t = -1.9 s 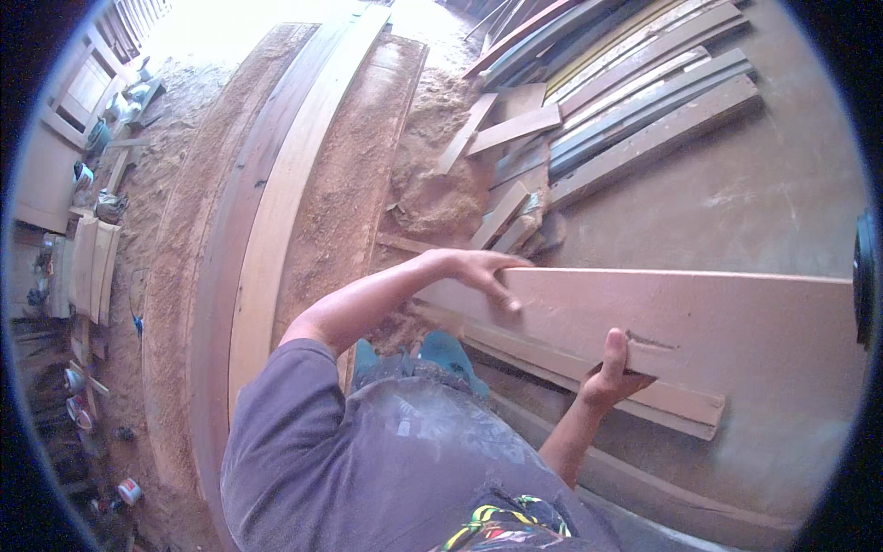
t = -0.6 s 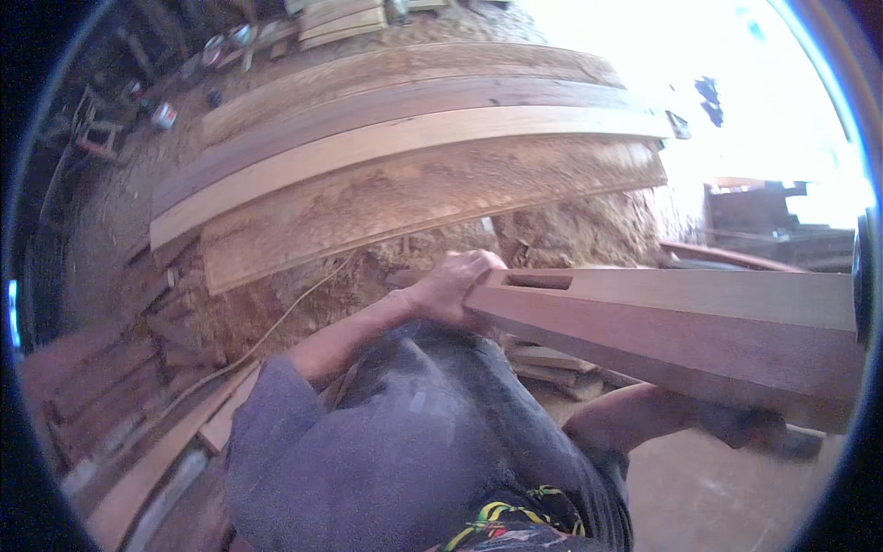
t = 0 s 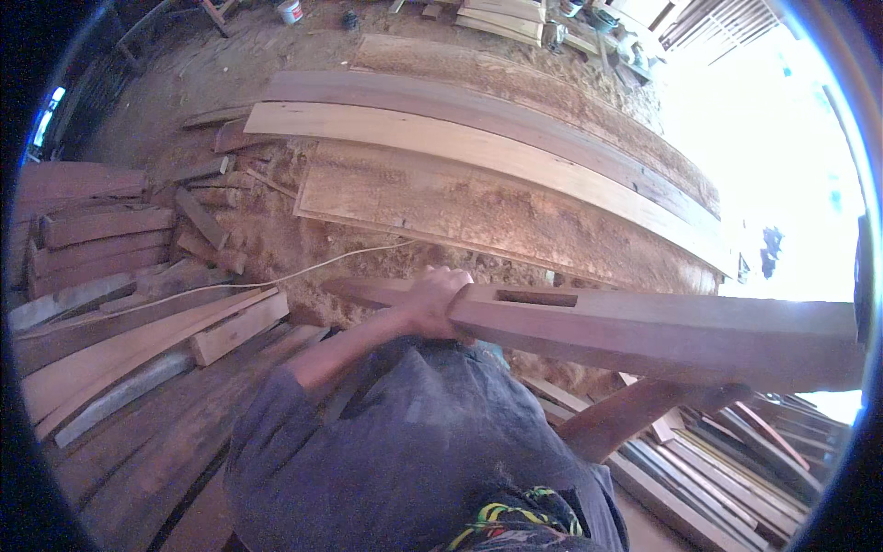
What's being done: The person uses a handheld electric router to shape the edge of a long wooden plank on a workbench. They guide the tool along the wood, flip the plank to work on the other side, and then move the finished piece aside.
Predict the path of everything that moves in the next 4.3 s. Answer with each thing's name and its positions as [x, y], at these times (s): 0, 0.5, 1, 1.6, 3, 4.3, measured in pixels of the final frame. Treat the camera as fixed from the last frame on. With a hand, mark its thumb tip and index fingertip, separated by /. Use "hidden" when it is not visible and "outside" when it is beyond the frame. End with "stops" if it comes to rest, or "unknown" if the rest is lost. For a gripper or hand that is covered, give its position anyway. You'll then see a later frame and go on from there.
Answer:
long pale wooden plank with mortise slot: [586, 301] [552, 267] [583, 211] [602, 169] [513, 138] [515, 132]
long reddish-brown wooden plank: [593, 335] [531, 305] [524, 255] [538, 215] [491, 204] [502, 223]
left hand: [469, 342]/[470, 288] [424, 322]/[421, 270] [445, 252]/[443, 198] [482, 167]/[484, 121] [470, 168]/[485, 135] [474, 140]/[460, 107]
right hand: [742, 365]/[743, 376] [664, 321]/[662, 288] [646, 258]/[638, 232] [649, 218]/[634, 200] [606, 204]/[611, 183] [644, 178]/[646, 169]

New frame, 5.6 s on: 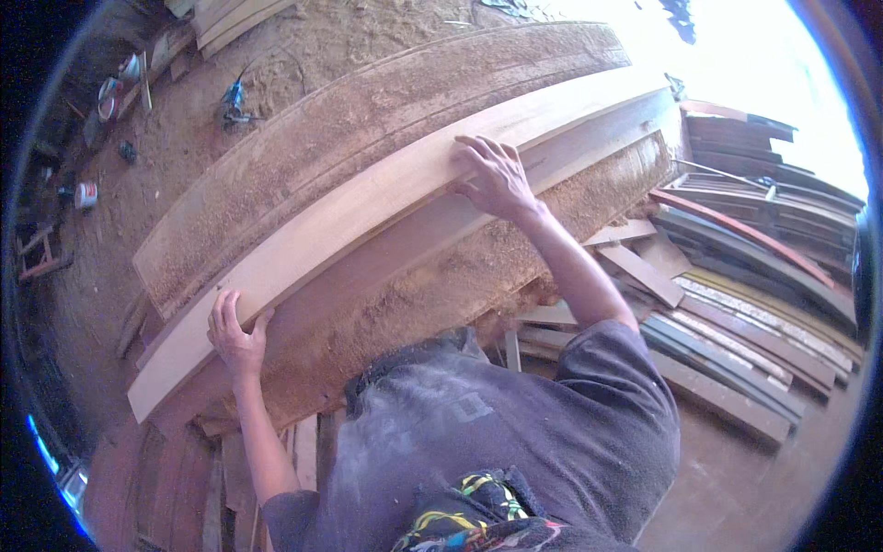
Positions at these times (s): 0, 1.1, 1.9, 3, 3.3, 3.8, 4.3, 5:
long pale wooden plank with mortise slot: [386, 190] [372, 199] [277, 240] [190, 332] stops
long reddish-brown wooden plank: [411, 239] [411, 239] [411, 239] [411, 239] [411, 239] [411, 239] [411, 239] [348, 326]
left hand: [271, 312]/[235, 290] [283, 276]/[239, 242] [324, 364]/[288, 372] [361, 441]/[364, 436] [328, 440]/[330, 436] [233, 442]/[236, 434] [183, 405]/[187, 397] [158, 384]/[163, 380]
right hand: [462, 187]/[455, 145] [433, 153]/[447, 118] [445, 134]/[455, 100] [275, 283]/[282, 261] [280, 288]/[282, 270] [288, 297]/[287, 281] [291, 356]/[303, 344] [194, 408]/[218, 400]

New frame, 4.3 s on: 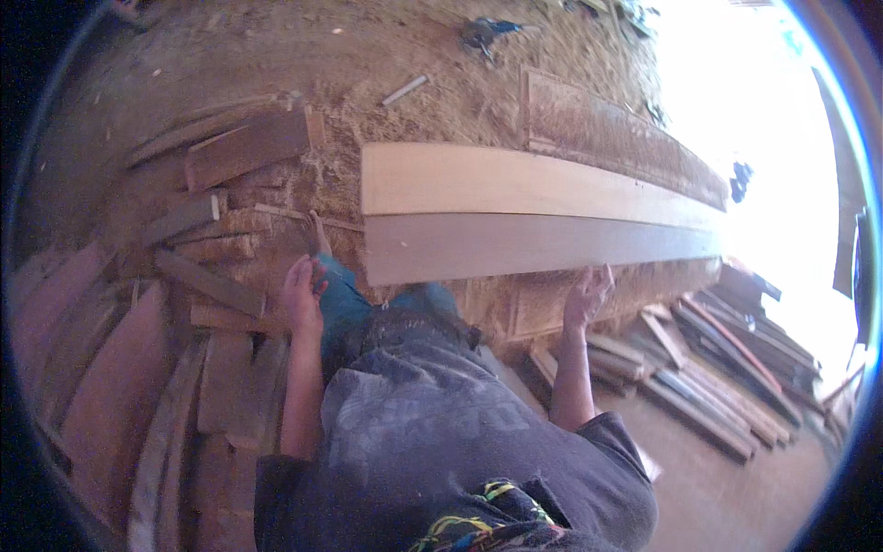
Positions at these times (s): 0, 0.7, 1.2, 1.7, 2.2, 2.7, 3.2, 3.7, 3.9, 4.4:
long pale wooden plank with mortise slot: [586, 190] [586, 190] [586, 190] [622, 196] [625, 195] [613, 192] [603, 193] [629, 189] stops
long reddish-brown wooden plank: [586, 240] [540, 195] [626, 224] [641, 236] [641, 240] [625, 240] [610, 241] [619, 240] [635, 237] [636, 259]
left hand: [305, 264]/[306, 257] [242, 218]/[249, 218] [385, 185]/[408, 138] [401, 183]/[427, 150] [399, 199]/[465, 150] [385, 185]/[459, 144] [398, 182]/[467, 140] [419, 141]/[465, 135] [404, 76]/[431, 73] outside
right hand: [587, 267]/[605, 262] [458, 268]/[441, 278] [444, 259]/[458, 274] [427, 255]/[466, 281] [379, 260]/[467, 278] [378, 254]/[471, 279] [422, 225]/[470, 278] [428, 257]/[458, 301] [439, 273]/[455, 308] [536, 293]/[533, 320]

